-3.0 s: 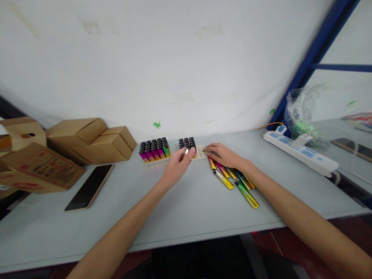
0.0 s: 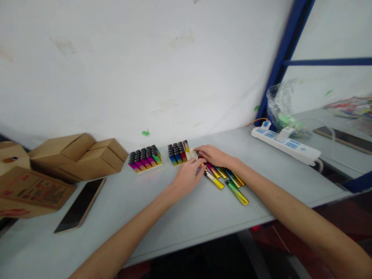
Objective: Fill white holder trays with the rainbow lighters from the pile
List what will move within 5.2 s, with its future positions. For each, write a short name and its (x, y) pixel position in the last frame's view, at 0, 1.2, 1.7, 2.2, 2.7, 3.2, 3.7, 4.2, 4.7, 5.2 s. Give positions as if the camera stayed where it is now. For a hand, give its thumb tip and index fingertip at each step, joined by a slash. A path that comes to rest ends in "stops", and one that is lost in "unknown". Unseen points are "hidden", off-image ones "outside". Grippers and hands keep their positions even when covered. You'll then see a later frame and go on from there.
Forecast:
red and gold lighter: (204, 167) (189, 169) (187, 168) (184, 167) (175, 166) (175, 170) (175, 160) (187, 144) (188, 147) (188, 147)
left hand: (205, 167)/(208, 165) (179, 173)/(183, 173) (189, 170)/(184, 178) (190, 165)/(193, 165) (184, 160)/(182, 168) (182, 166)/(176, 178) (181, 157)/(182, 160) (190, 140)/(187, 136) (190, 144)/(188, 142) (189, 144)/(187, 143)

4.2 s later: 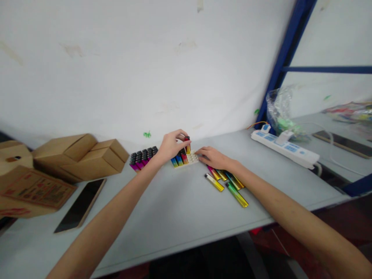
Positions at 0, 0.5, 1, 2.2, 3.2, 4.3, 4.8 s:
silver and gold lighter: (214, 182) (214, 182) (214, 182) (214, 182) (188, 174) (178, 175) (178, 170)
left hand: (191, 141)/(189, 138) (191, 146)/(189, 143) (190, 145)/(188, 145) (202, 159)/(202, 162) (193, 176)/(191, 177) (178, 169)/(179, 180) (178, 156)/(187, 166)

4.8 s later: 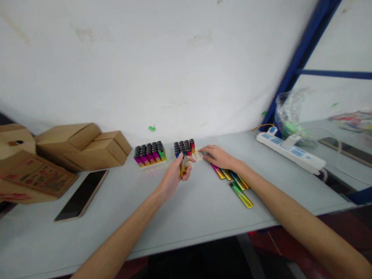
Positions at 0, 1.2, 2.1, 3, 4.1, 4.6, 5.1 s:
silver and gold lighter: (184, 166) (193, 148) (193, 148) (193, 148) (193, 148) (193, 148) hidden
magenta and gold lighter: (219, 172) (219, 172) (218, 170) (189, 163) (187, 169) (191, 146) (194, 149)
left hand: (185, 152)/(193, 163) (197, 145)/(194, 143) (219, 181)/(222, 171) (196, 164)/(195, 162) (190, 158)/(191, 172) (194, 140)/(191, 139) (198, 145)/(194, 143)

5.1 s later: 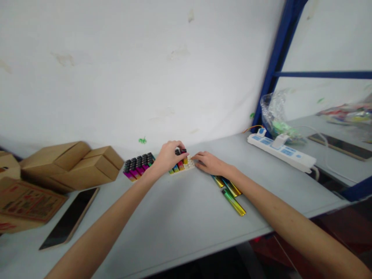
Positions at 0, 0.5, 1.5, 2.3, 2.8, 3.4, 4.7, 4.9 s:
blue and gold lighter: (219, 181) (219, 181) (201, 179) (181, 176) (175, 177) (173, 168) (186, 162) (186, 162)
left hand: (189, 154)/(184, 152) (189, 157)/(186, 156) (205, 188)/(206, 190) (181, 166)/(186, 177) (175, 168)/(175, 182) (170, 157)/(179, 164) (190, 159)/(187, 157) (189, 158)/(186, 158)
right hand: (196, 164)/(190, 159) (196, 164)/(190, 159) (203, 154)/(195, 153) (201, 157)/(193, 157) stops

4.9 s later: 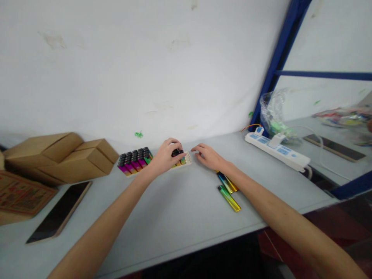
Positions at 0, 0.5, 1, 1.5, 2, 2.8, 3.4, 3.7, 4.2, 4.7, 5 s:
green and gold lighter: (229, 198) (229, 198) (229, 198) (215, 192) (202, 187) (175, 170) (170, 170) (169, 171) (169, 169) (171, 144) (186, 144)
left hand: (186, 154)/(183, 153) (187, 155)/(185, 155) (209, 181)/(213, 175) (212, 196)/(210, 195) (210, 192)/(206, 192) (179, 165)/(179, 168) (169, 162)/(169, 180) (169, 164)/(169, 180) (167, 157)/(174, 173) (174, 137)/(172, 137) (191, 143)/(185, 141)
right hand: (198, 154)/(191, 152) (198, 154)/(191, 152) (200, 151)/(195, 149) (200, 150)/(195, 148) (200, 150)/(194, 148) (194, 161)/(186, 158) (198, 162)/(186, 162) (199, 163)/(186, 162) (199, 162)/(187, 162) (195, 164)/(187, 169) (202, 154)/(196, 158)

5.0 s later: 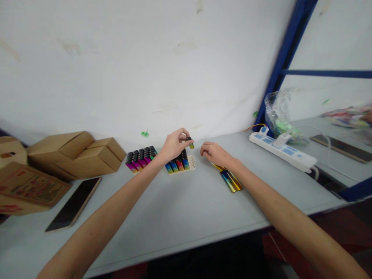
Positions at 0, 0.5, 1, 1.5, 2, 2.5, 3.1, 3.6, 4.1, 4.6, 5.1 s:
green and gold lighter: (191, 143) (190, 151) (190, 152) (188, 151) (188, 151) (188, 151) (188, 151) (188, 151) (188, 151) hidden hidden
silver and gold lighter: (216, 166) (216, 166) (216, 166) (216, 164) (196, 164) (181, 171) (178, 171) (174, 156) (191, 148) (190, 153) (191, 154)
left hand: (195, 142)/(190, 140) (194, 148)/(188, 146) (192, 150)/(187, 147) (196, 144)/(197, 144) (185, 154)/(195, 161) (184, 158)/(183, 177) (182, 163)/(180, 177) (173, 143)/(184, 148) (194, 145)/(191, 143) (194, 151)/(192, 148) (196, 151)/(192, 150)
right hand: (206, 153)/(200, 157) (211, 149)/(206, 150) (208, 154)/(212, 154) (208, 161)/(210, 159) (197, 154)/(191, 152) (192, 154)/(191, 154) (199, 155)/(198, 157) (196, 158)/(195, 161) (198, 158)/(196, 161) (200, 157)/(196, 159) (202, 152)/(202, 155)

